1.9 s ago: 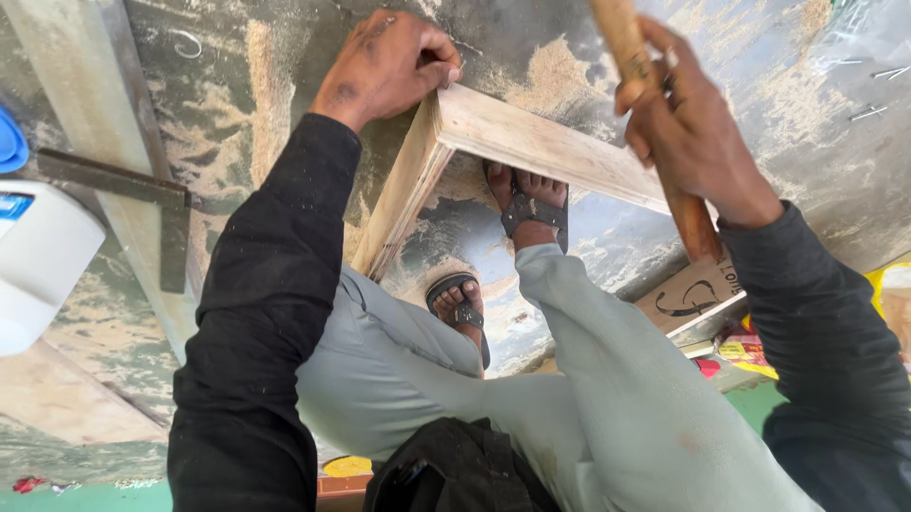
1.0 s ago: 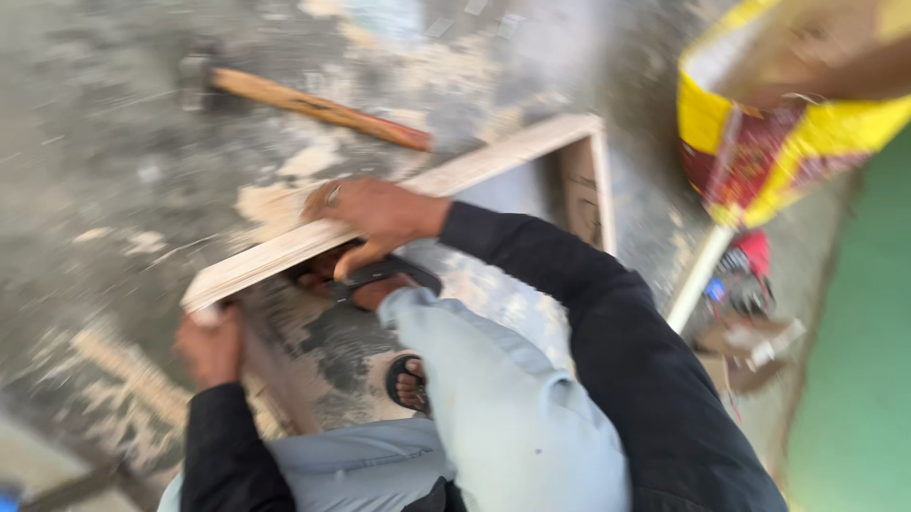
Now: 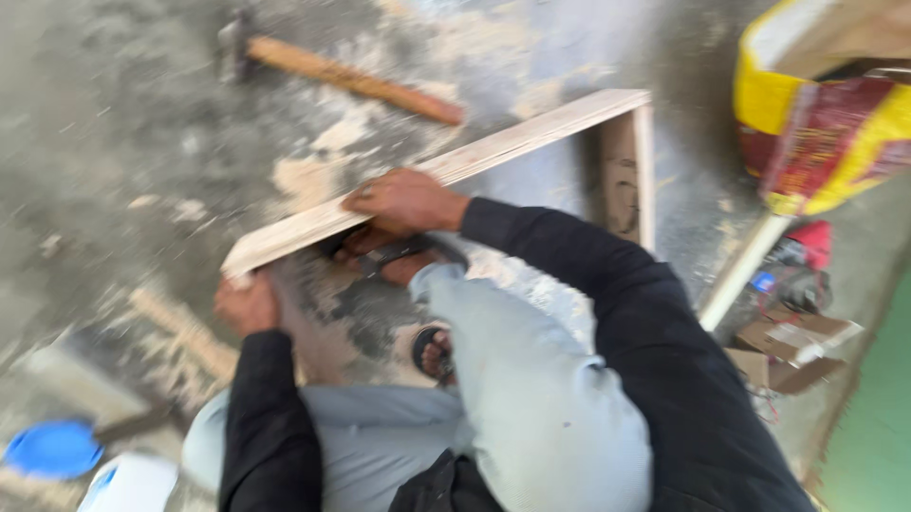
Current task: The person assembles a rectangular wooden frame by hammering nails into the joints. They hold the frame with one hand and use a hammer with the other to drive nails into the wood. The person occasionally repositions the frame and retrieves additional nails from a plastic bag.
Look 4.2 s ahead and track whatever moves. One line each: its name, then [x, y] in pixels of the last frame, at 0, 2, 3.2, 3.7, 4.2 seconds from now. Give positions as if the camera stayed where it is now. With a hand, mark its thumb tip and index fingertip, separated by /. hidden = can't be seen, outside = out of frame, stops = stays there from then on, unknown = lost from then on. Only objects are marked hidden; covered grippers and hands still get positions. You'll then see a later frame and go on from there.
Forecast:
wooden-handled hammer: [330, 74] [387, 81] [301, 173] [304, 158] [426, 127]
rectangular wooden frame: [444, 171] [427, 176] [413, 187] stops
left hand: [259, 261]/[240, 258] [286, 247]/[246, 231] [297, 254]/[254, 237] stops
right hand: [371, 220]/[345, 204] [381, 80]/[387, 62] [347, 177]/[322, 152] [350, 166]/[326, 144] [373, 109]/[372, 92]

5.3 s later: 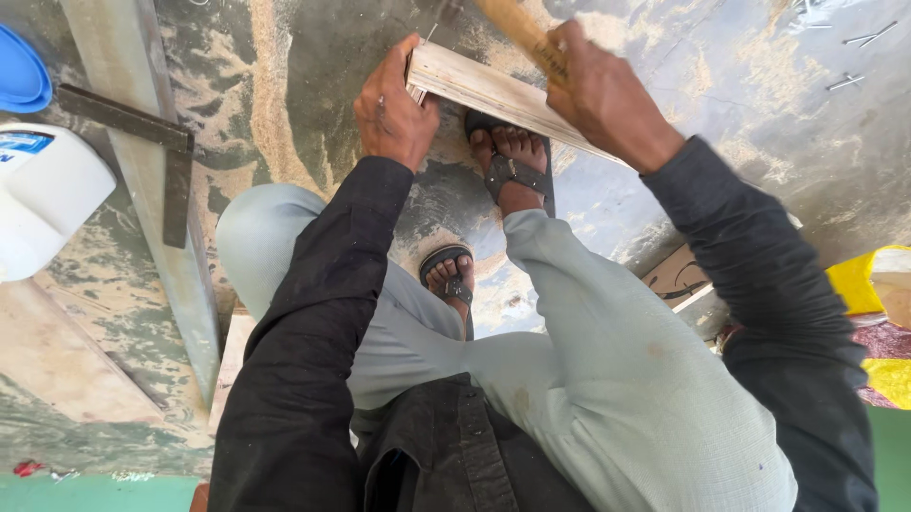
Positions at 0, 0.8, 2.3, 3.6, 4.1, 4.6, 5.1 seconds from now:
wooden-handled hammer: [534, 40] [546, 42] [537, 48] [557, 54] [591, 71] [537, 96] [585, 108]
left hand: [430, 91]/[411, 33] [427, 90]/[412, 33] [427, 94]/[410, 36] [428, 97]/[411, 42] [427, 97]/[395, 30] [429, 109]/[396, 37] [429, 111]/[394, 37]
right hand: [557, 75]/[565, 44] [563, 67]/[572, 31] [553, 94]/[567, 48] [550, 85]/[564, 37] [585, 87]/[582, 19] [554, 139]/[547, 83] [595, 79]/[611, 24]

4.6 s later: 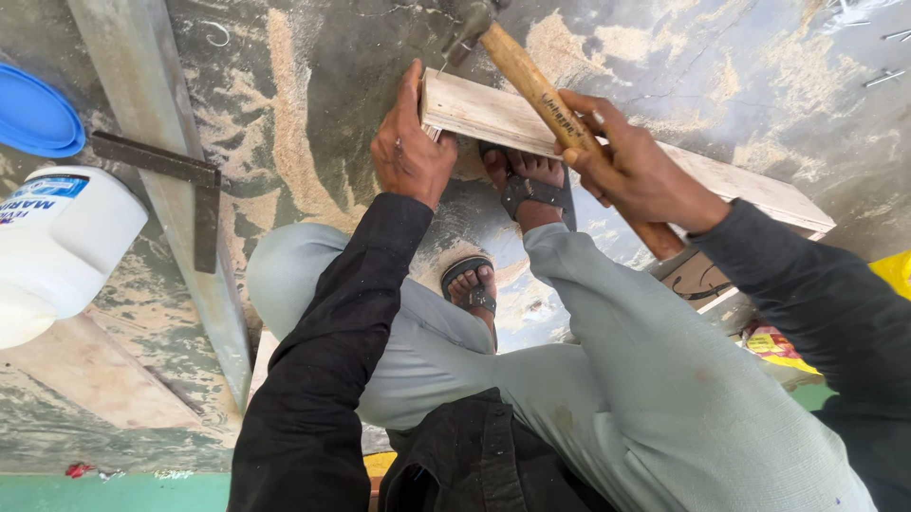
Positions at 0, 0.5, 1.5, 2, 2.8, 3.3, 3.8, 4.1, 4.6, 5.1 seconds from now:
wooden-handled hammer: [555, 114] [606, 128] [557, 102] [597, 138] [532, 102] [528, 93] [551, 78] [570, 78] [558, 103] [562, 117]
rectangular wooden frame: [605, 146] [580, 140] [564, 132] [574, 134] [609, 150] [608, 148] [596, 140] [600, 143] [564, 129] [555, 132]
right hand: [574, 156]/[565, 99] [616, 99]/[632, 42] [573, 134]/[559, 93] [586, 139]/[584, 94] [611, 121]/[581, 103] [591, 110]/[560, 97] [588, 126]/[580, 84] [606, 129]/[605, 76] [586, 143]/[574, 89] [584, 152]/[570, 97]

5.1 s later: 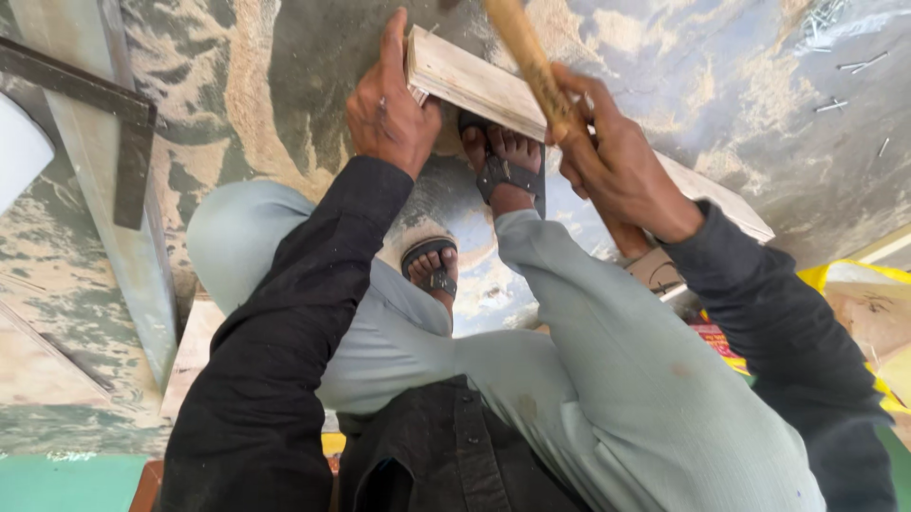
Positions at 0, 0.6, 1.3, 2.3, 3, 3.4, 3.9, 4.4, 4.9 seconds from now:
wooden-handled hammer: [552, 97] [630, 76] [534, 65] [569, 99] [594, 92] [631, 83] [527, 109] [523, 108] [653, 82]
rectangular wooden frame: [538, 114] [582, 135] [589, 134] [548, 116] [561, 122] [573, 130] [606, 144] [605, 146] [582, 133]
right hand: [569, 136]/[562, 77] [618, 119]/[655, 73] [584, 93]/[572, 51] [583, 142]/[581, 68] [569, 143]/[577, 78] [585, 118]/[621, 57] [544, 146]/[548, 87] [547, 150]/[541, 94] [638, 93]/[661, 16]

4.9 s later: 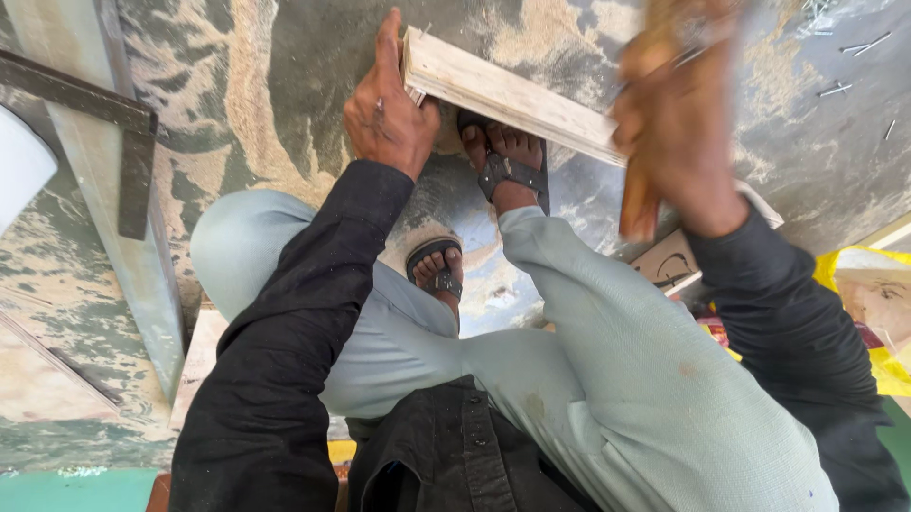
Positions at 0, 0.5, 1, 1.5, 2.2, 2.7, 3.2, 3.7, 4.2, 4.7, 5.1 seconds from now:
wooden-handled hammer: [655, 71] [531, 103] [540, 105] [682, 68] [548, 80] [594, 51] outside [540, 23] outside [585, 140] [556, 144]
rectangular wooden frame: [584, 128] [610, 136] [621, 143] [585, 130] [610, 141] [590, 134] [604, 132] [605, 136] [594, 136] [550, 110] [599, 130]
right hand: [640, 83]/[661, 5] [548, 148]/[542, 91] [557, 149]/[552, 94] [671, 67]/[671, 33] [563, 142]/[575, 72] [626, 47]/[649, 28] outside [577, 11]/outside [575, 8]/outside [583, 103]/[563, 113] [557, 113]/[544, 132]

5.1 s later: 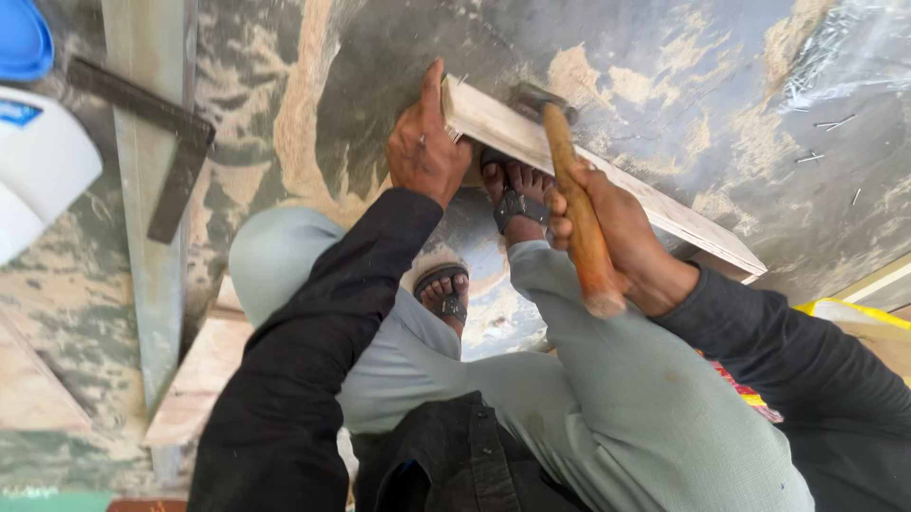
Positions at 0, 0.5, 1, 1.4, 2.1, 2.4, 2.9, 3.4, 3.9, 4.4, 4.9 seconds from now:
wooden-handled hammer: [569, 185] [540, 180] [583, 108] [614, 102] [603, 114] [553, 134] [649, 167] [565, 123] [567, 128] [565, 138] [538, 95]
rectangular wooden frame: [605, 176] [606, 178] [573, 162] [587, 172] [581, 170] [551, 163] [589, 177] [558, 164] [556, 162] [601, 184] [596, 179]
left hand: [457, 133]/[432, 58] [458, 131]/[429, 53] [451, 134]/[428, 59] [449, 135]/[419, 60] [448, 136]/[422, 60] [453, 137]/[421, 64] [452, 136]/[424, 64] [445, 133]/[418, 59] [444, 133]/[419, 62] [437, 133]/[411, 57] [426, 111]/[376, 40]
right hand: [572, 158]/[559, 173] [543, 170]/[526, 180] [591, 136]/[582, 143] [628, 120]/[602, 140] [606, 134]/[597, 143] [575, 159]/[575, 171] [655, 100]/[629, 130] [578, 148]/[577, 157] [572, 153]/[573, 160] [573, 169]/[564, 134] [557, 119]/[572, 90]

